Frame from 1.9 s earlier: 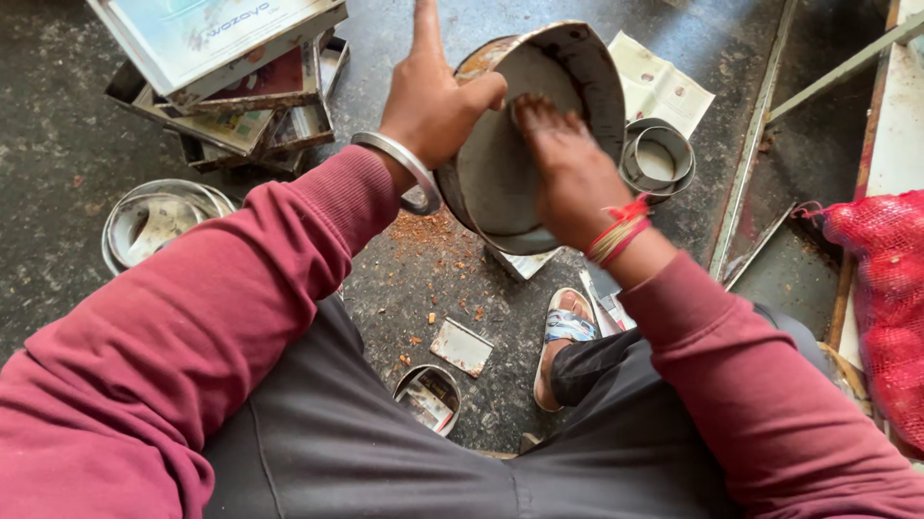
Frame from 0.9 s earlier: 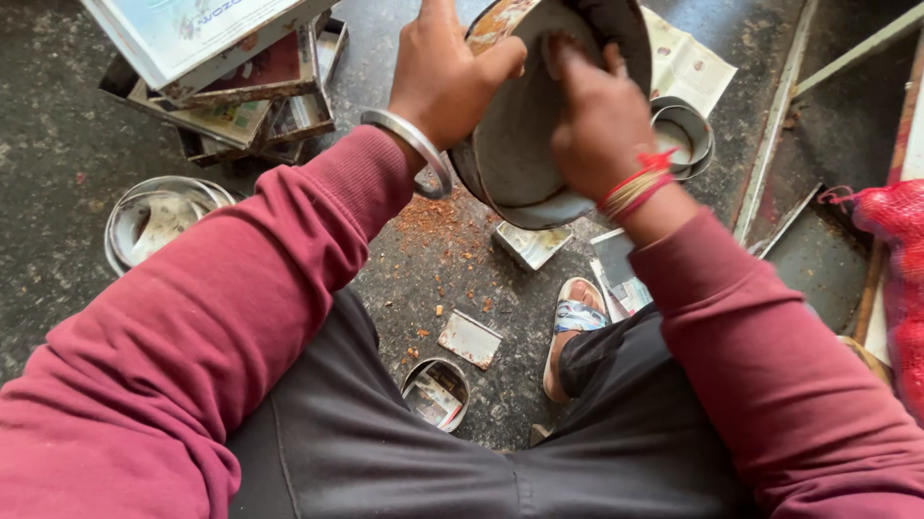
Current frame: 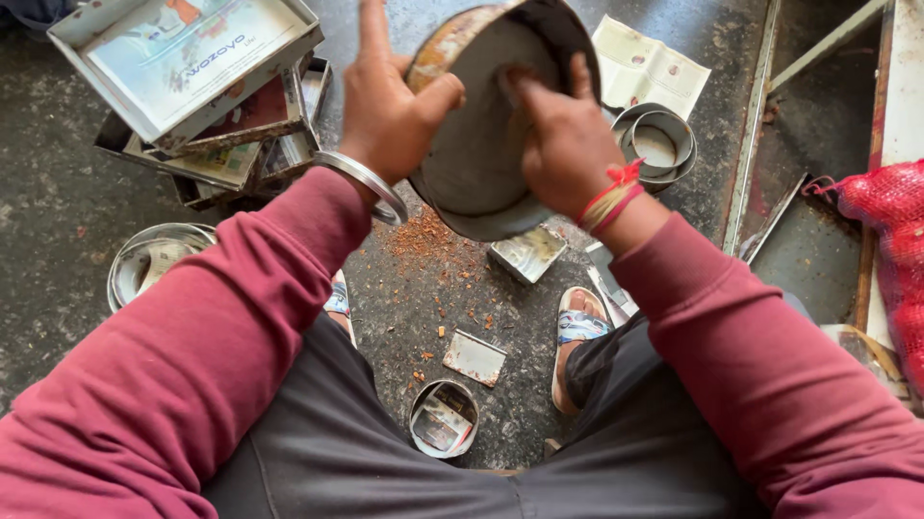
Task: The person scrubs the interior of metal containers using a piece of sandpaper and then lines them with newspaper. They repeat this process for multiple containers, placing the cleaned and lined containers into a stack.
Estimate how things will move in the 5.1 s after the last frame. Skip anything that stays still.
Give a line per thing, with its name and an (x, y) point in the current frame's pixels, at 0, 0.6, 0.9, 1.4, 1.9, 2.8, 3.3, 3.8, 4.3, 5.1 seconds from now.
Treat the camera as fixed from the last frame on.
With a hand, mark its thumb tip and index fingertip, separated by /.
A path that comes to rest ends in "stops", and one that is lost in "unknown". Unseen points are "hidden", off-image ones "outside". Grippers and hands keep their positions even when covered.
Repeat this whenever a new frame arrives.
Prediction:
large round metal tin: (501, 118) (501, 109) (489, 100) (506, 139) (516, 163) (521, 158) (429, 268) (414, 203) (457, 181) (541, 101)
small whitish scrubbing piece: (508, 79) (492, 133) (483, 160) (488, 221) (493, 281) (456, 188) hidden hidden hidden hidden
left hand: (449, 82)/outside (453, 74)/outside (441, 61)/(413, 38) (462, 104)/(444, 35) (456, 110)/(447, 83) (476, 123)/(451, 61) (408, 180)/(430, 61) (413, 158)/(431, 24) (443, 122)/(405, 94) (480, 64)/(460, 85)
right hand: (532, 141)/(495, 91) (505, 167)/(475, 111) (495, 174)/(477, 149) (438, 284)/(447, 230) (492, 326)/(495, 283) (447, 240)/(462, 190) (448, 385)/(451, 363) (476, 375)/(481, 321) (381, 307)/(392, 252) (457, 127)/(456, 107)

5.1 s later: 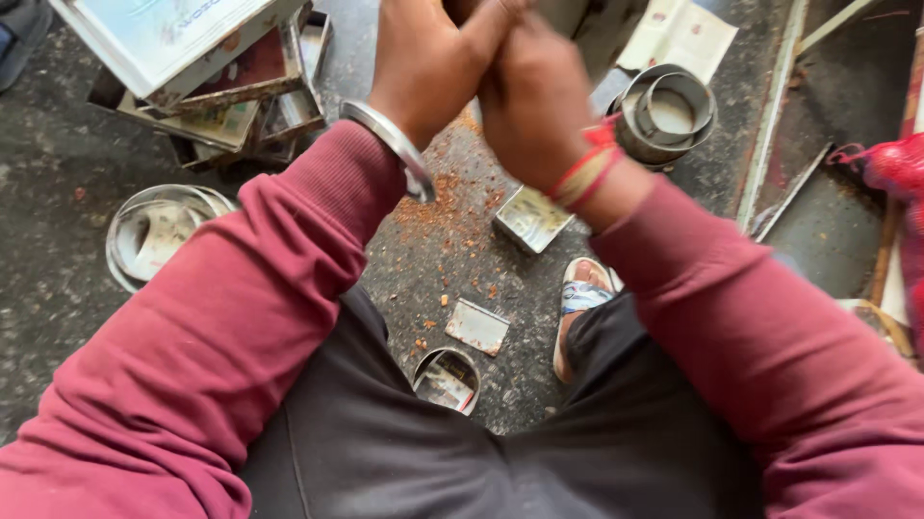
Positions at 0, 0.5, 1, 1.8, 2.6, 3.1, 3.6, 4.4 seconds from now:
large round metal tin: (570, 36) (428, 122) (447, 99) (411, 133) (435, 114) stops
small whitish scrubbing piece: hidden hidden hidden hidden (493, 112) (502, 115) (484, 135) (504, 133)
left hand: outside/(478, 14) (388, 41)/(395, 54) (418, 64)/(421, 1) (401, 78)/(399, 26) (427, 61)/(423, 9) (430, 67)/(429, 14) stops
right hand: (474, 62)/(475, 38) (415, 250)/(419, 233) (471, 242)/(472, 202) (442, 319)/(467, 296) (523, 87)/(486, 118) (493, 142)/(492, 124) (482, 170)/(472, 145) (507, 94)/(499, 143)

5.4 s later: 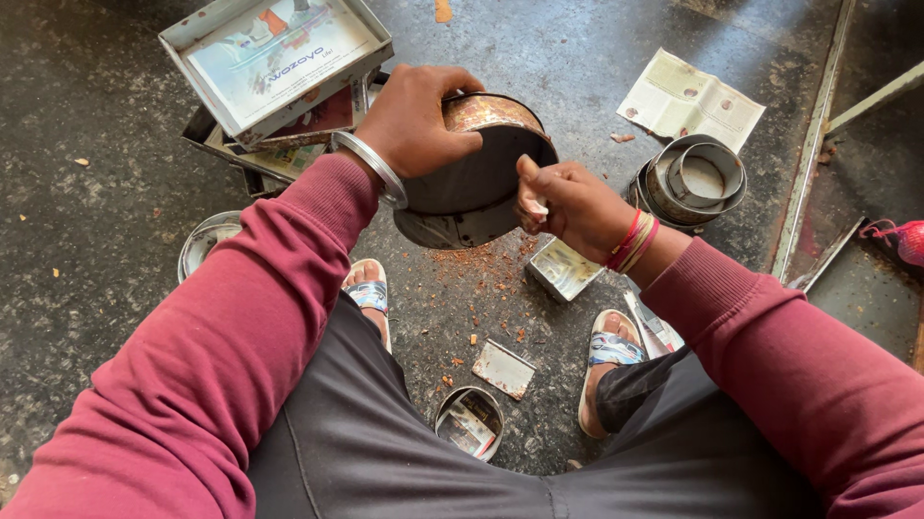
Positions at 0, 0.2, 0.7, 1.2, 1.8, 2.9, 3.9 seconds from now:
large round metal tin: (474, 170) (476, 170) (502, 159) (482, 155) (521, 75) (559, 108) (485, 158)
small whitish scrubbing piece: (536, 206) (526, 205) (502, 202) hidden hidden hidden hidden
left hand: (477, 135)/(476, 91) (476, 132)/(475, 90) (481, 114)/(481, 68) (449, 64)/(453, 25) (468, 67)/(457, 47) (520, 74)/(498, 50) (464, 78)/(426, 51)
right hand: (522, 175)/(540, 209) (511, 212)/(532, 216) (482, 243)/(498, 199) (485, 260)/(458, 235) (477, 203)/(462, 176) (466, 228)/(463, 200) (475, 267)/(449, 239)

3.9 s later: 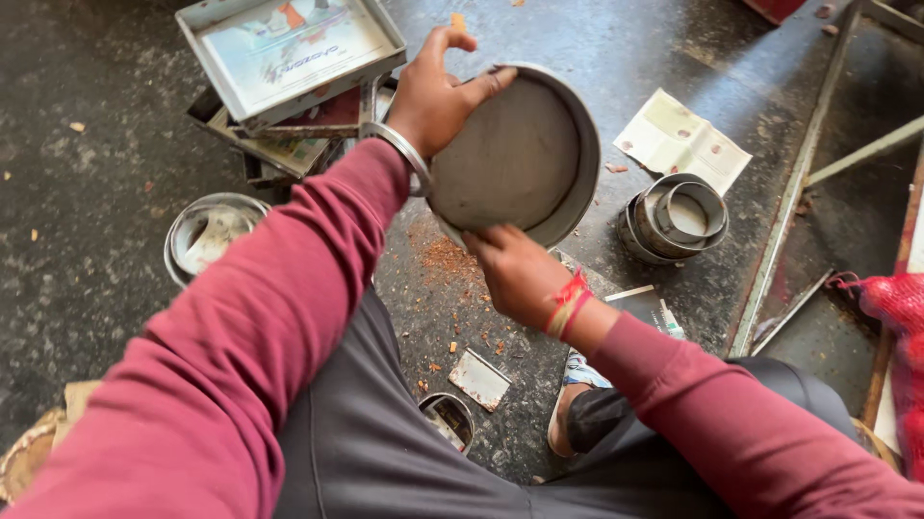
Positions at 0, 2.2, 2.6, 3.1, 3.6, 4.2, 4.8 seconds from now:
large round metal tin: (513, 159) (504, 170) (504, 168) (505, 168) (499, 176) (502, 178) (453, 191)
left hand: (504, 79)/(469, 50) (538, 149)/(506, 100) (537, 149)/(503, 108) (532, 152)/(494, 119) (533, 153)/(495, 121) (528, 146)/(498, 97) (482, 163)/(485, 67)
right hand: (493, 262)/(471, 232) (570, 259)/(579, 248) (569, 267)/(569, 240) (564, 278)/(571, 242) (576, 265)/(578, 259) (676, 202)/(667, 176) (709, 240)/(693, 209)

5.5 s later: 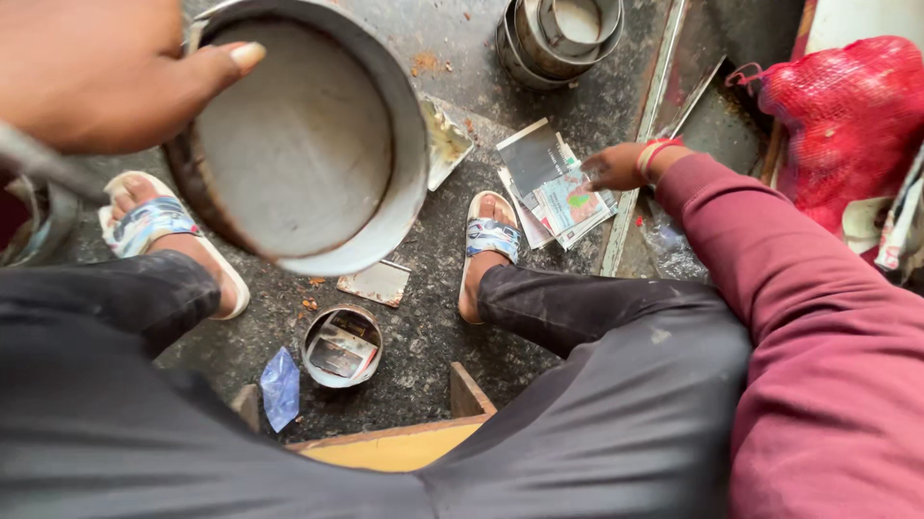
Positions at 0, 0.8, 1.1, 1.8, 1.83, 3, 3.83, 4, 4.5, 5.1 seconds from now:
large round metal tin: (299, 137) (285, 161) (277, 189) (280, 158) (275, 157) (335, 88) (351, 127) (348, 142) (270, 69) (168, 158)
newspaper piece with green and yellow print: (570, 202) (570, 202) (572, 181) (582, 129) (573, 114) (319, 90) (380, 129) (373, 146) outside outside
small newspaper scrap with a dark side: (531, 157) (531, 157) (531, 157) (554, 155) (539, 122) stops
left hand: (240, 64)/(149, 94) (253, 76)/outside (230, 114)/outside (225, 114)/outside (224, 113)/outside (113, 48)/(118, 61) (164, 91)/(149, 87) (177, 93)/(152, 98) outside/(21, 47) outside
right hand: (587, 186)/(579, 162) (547, 246)/(532, 236) (546, 230)/(541, 218) (576, 104)/(572, 69) (574, 95)/(566, 57) (287, 172)/(270, 142) (250, 197)/(194, 28) (260, 187)/(205, 35) (329, 92)/(321, 89) (177, 151)/(191, 160)

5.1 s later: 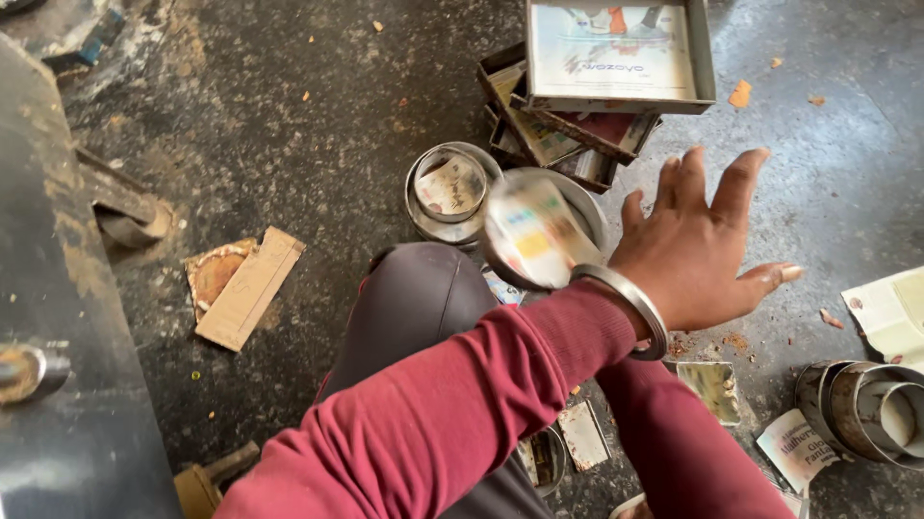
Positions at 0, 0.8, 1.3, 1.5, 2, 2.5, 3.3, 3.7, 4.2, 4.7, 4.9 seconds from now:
large round metal tin: (544, 231) (448, 148) stops
small round metal tin: (907, 415) (907, 415) (907, 415) (907, 415) (914, 396) (902, 397) (767, 390) (668, 315) (660, 351) (697, 321) (779, 306)
flat rectangular metal scraper: (583, 435) (583, 435) (583, 435) (583, 435) (583, 435) (583, 435) (583, 435) (583, 435) (572, 397) (586, 383) (636, 371)
left hand: (787, 273)/(759, 147) (796, 443)/(828, 341) (713, 509)/(764, 449) (689, 516)/(726, 460) (633, 432)/(666, 413) (830, 487)/(833, 442) (670, 362)/(696, 339) (656, 323)/(676, 304) (628, 301)/(639, 290) (677, 295)/(683, 292) (755, 276)/(759, 282)
right hand: (582, 248)/(572, 252) (800, 445)/(814, 444) (846, 475)/(853, 466) (821, 457)/(825, 445) (855, 433)/(846, 409) (920, 426)/(913, 414) (805, 416)/(829, 363) (728, 370)/(746, 344) (563, 414)/(590, 385) (582, 396)/(594, 388) (630, 371)/(637, 372)

